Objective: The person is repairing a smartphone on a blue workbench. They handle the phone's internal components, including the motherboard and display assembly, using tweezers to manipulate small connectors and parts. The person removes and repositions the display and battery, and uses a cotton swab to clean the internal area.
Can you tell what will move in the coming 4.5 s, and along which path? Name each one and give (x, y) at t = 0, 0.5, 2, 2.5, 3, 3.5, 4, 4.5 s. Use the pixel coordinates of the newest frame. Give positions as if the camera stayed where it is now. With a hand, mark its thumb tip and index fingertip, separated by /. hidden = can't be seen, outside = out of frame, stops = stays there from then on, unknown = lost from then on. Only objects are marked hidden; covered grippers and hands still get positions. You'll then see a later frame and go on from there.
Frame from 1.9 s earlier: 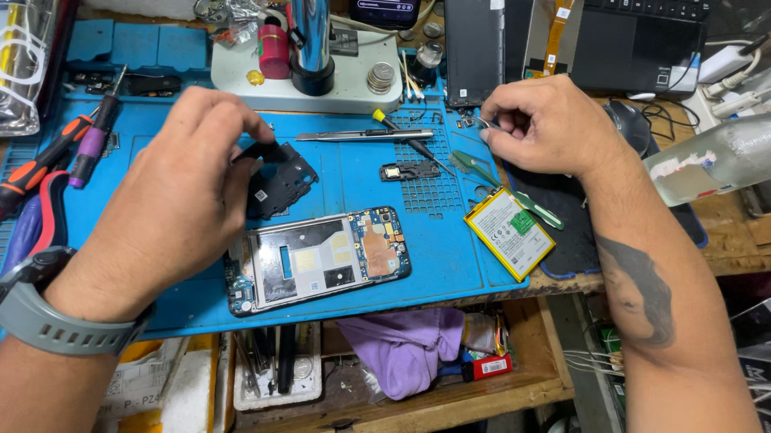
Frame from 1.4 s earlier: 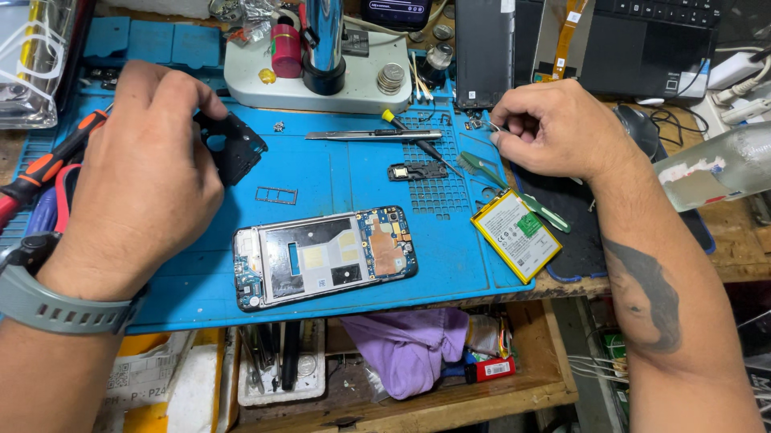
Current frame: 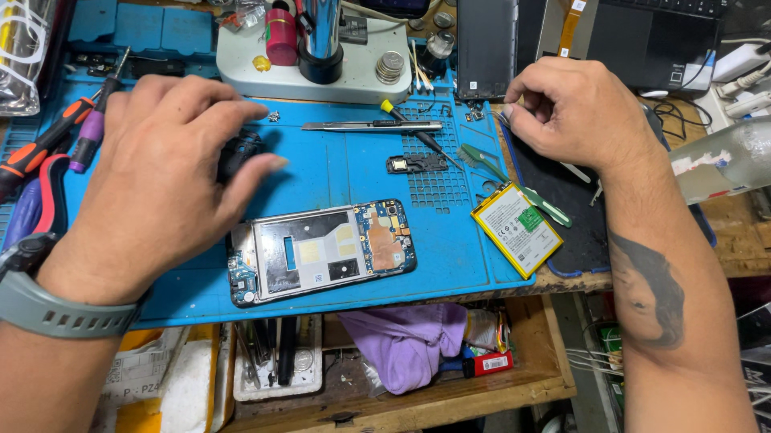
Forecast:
opened smartphone frame with motherboard: (322, 253) (339, 248) stops
metal tweezers: (566, 167) (568, 168) (545, 149) stops
left hand: (273, 167)/(252, 117) (330, 294)/(336, 190) (355, 308)/(368, 214) (351, 296)/(350, 215) (349, 299)/(350, 217) stops
right hand: (515, 109)/(516, 99) (510, 102)/(516, 94) (612, 29)/(610, 18) (589, 36)/(612, 19) (593, 31)/(583, 7) (549, 63)/(605, 38) (536, 65)/(604, 30) (537, 64)/(613, 20)

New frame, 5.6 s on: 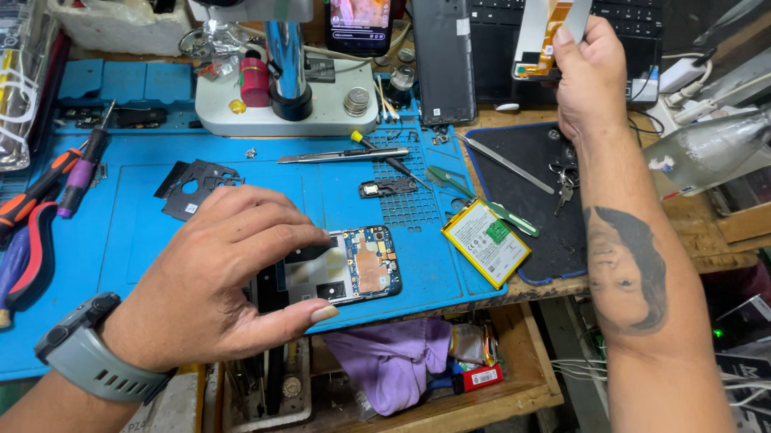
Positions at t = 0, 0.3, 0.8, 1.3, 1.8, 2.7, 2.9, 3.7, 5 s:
opened smartphone frame with motherboard: (325, 272) (323, 271) (322, 269) (321, 269) (321, 269) (322, 269) (322, 270) (322, 271) (323, 229)
display panel with orange flex cable: (548, 34) (540, 42) (530, 55) (524, 61) (533, 56) (530, 58) (528, 58) (520, 57) (513, 57)
left hand: (323, 311)/(320, 241) (317, 308)/(316, 239) (317, 307)/(311, 235) (317, 306)/(312, 234) (317, 305)/(311, 234) (317, 306)/(314, 237) (318, 307)/(314, 238) (327, 327)/(330, 206) (333, 294)/(355, 222)
right hand: (558, 30)/(558, 20) (546, 44)/(560, 21) (537, 59)/(547, 43) (528, 67)/(535, 43) (542, 53)/(553, 31) (543, 58)/(548, 45) (539, 57)/(543, 42) (533, 62)/(536, 48) (398, 285)/(387, 227)

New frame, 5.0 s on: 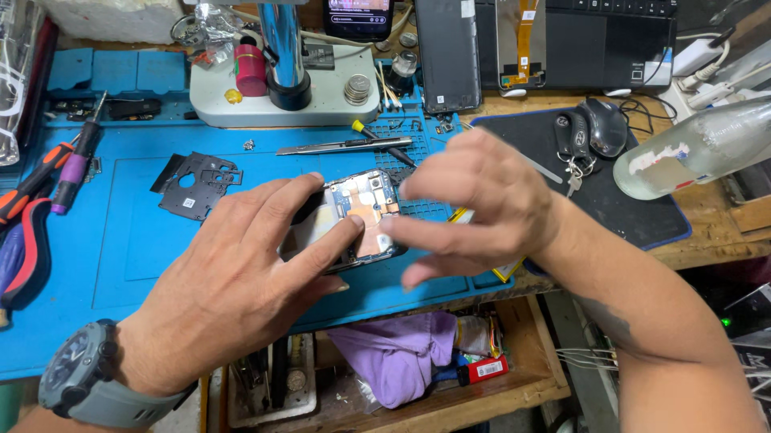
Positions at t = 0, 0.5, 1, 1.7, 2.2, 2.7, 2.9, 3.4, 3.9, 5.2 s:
opened smartphone frame with motherboard: (325, 223) (326, 221) (326, 228) (321, 226) (321, 226) (275, 207) (246, 182) (250, 184) (276, 211) (296, 228)
left hand: (336, 288)/(357, 215) (331, 281)/(352, 211) (321, 271)/(352, 223) (333, 284)/(352, 218) (327, 279)/(335, 215) (225, 179)/(304, 172) (180, 143)/(284, 143) (182, 137)/(289, 144) (210, 169)/(313, 177) (269, 211)/(333, 184)
right hand: (402, 279)/(390, 220) (394, 238)/(370, 239) (407, 223)/(408, 211) (411, 217)/(421, 179) outside/(448, 418) (439, 192)/(425, 189) (373, 156)/(358, 102) (372, 275)/(316, 199) (408, 110)/(360, 87) (389, 143)/(353, 139)

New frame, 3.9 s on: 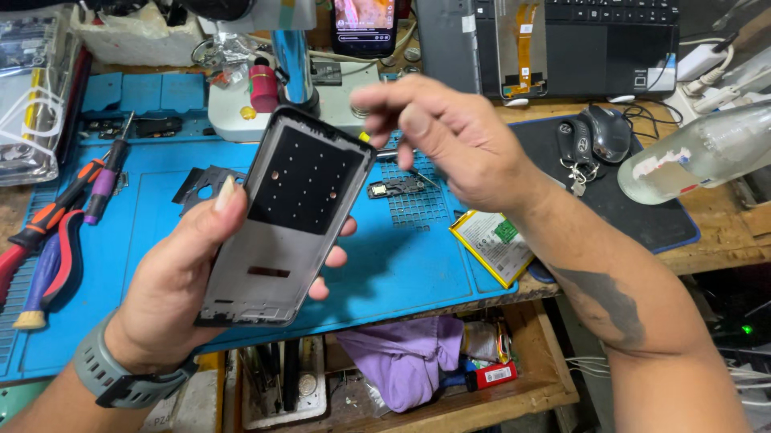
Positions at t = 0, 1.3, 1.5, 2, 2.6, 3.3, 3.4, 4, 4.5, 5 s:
opened smartphone frame with motherboard: (287, 219) (305, 235) (329, 249) (334, 261) (340, 260) (345, 262) (346, 262) (340, 273) (321, 269) (327, 269)
left hand: (226, 181)/(322, 187) (280, 219)/(341, 193) (335, 302)/(347, 232) (345, 317)/(359, 256) (347, 312)/(360, 256) (348, 312)/(361, 255) (349, 312)/(360, 257) (330, 329)/(333, 243) (343, 346)/(344, 295) (349, 344)/(345, 295)
right hand: (409, 122)/(365, 101) (393, 153)/(360, 150) (440, 90)/(382, 93) (417, 164)/(414, 149) (412, 275)/(392, 260) (418, 271)/(404, 256) (417, 274)/(402, 261) (419, 313)/(379, 293) (407, 320)/(382, 289) (391, 326)/(376, 298)

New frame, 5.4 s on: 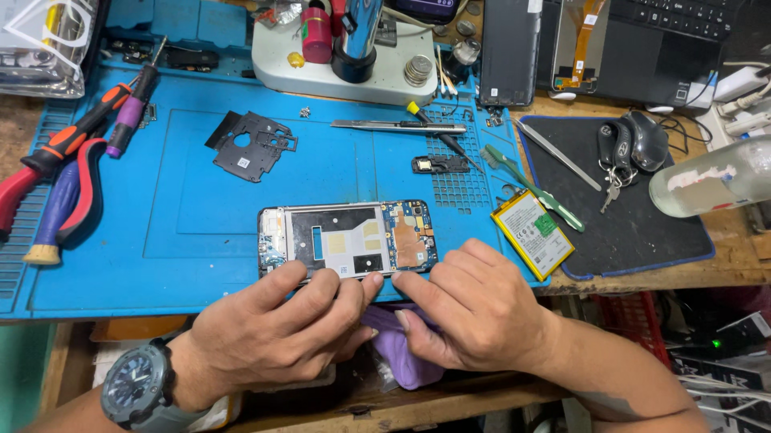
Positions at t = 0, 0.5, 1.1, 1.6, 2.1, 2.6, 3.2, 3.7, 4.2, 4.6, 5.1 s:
left hand: (366, 322)/(370, 270) (240, 297)/(241, 267) (259, 302)/(264, 262) (263, 296)/(266, 260) (241, 273)/(235, 253) (236, 268)/(230, 253) (247, 272)/(226, 252) (249, 274)/(223, 252) (274, 285)/(259, 245) (360, 317)/(394, 264) (363, 310)/(400, 253)
right hand: (405, 309)/(404, 276) (395, 308)/(403, 273) (396, 307)/(405, 272) (394, 309)/(402, 274) outside outside (748, 251)/(711, 208) (668, 5)/(645, 30) (580, 33)/(573, 21) (530, 75)/(526, 72) (429, 229)/(446, 219)

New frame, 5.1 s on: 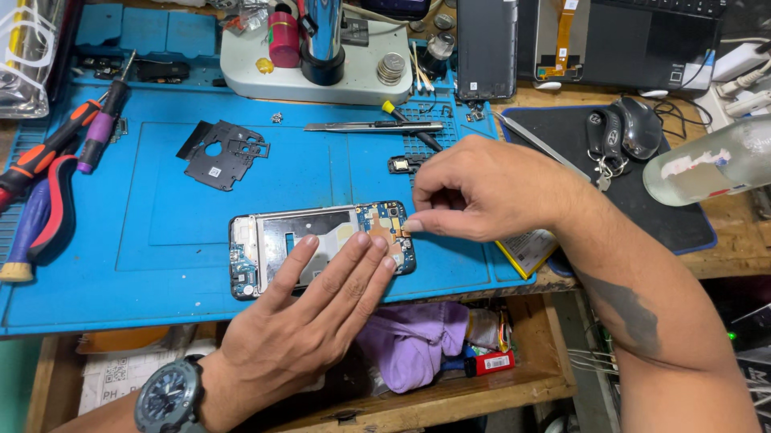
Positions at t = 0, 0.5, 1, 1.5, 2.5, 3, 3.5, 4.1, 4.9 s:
left hand: (351, 313)/(385, 254) (355, 310)/(389, 254) (357, 310)/(391, 254) (360, 311)/(392, 254) (360, 304)/(392, 252) (359, 305)/(390, 254) (358, 306)/(388, 256) (341, 361)/(333, 352) outside/(266, 354)
right hand: (415, 229)/(433, 218) (407, 236)/(437, 219) (407, 227)/(438, 219) (404, 228)/(436, 221) (400, 225)/(433, 219) (397, 232)/(431, 220) (446, 128)/(458, 129) (474, 67)/(490, 73) (483, 58)/(495, 67)

